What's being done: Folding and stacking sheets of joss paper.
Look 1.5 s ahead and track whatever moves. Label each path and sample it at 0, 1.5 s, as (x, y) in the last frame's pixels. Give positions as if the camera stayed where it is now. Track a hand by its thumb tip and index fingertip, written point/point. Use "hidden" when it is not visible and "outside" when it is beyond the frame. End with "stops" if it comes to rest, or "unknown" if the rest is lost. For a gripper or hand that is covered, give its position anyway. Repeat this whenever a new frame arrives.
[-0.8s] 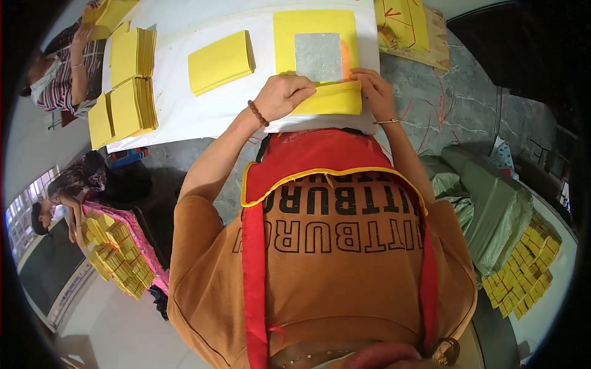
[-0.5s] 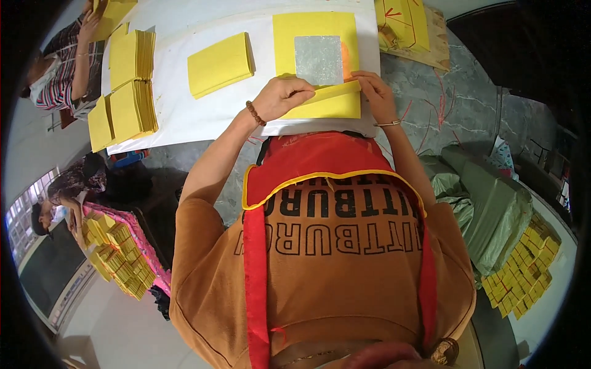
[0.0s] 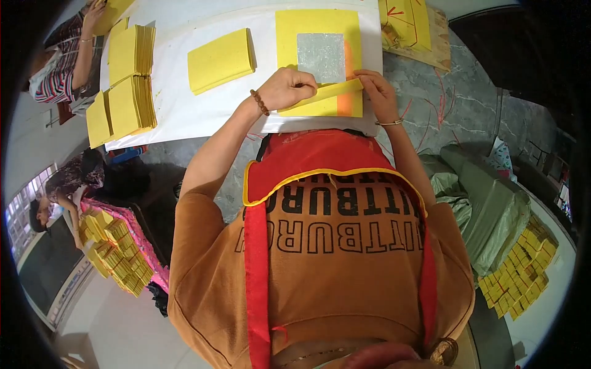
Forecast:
left hand: (312, 92)/(313, 93) (292, 65)/(283, 74)
right hand: (363, 79)/(355, 77) (352, 76)/(362, 55)

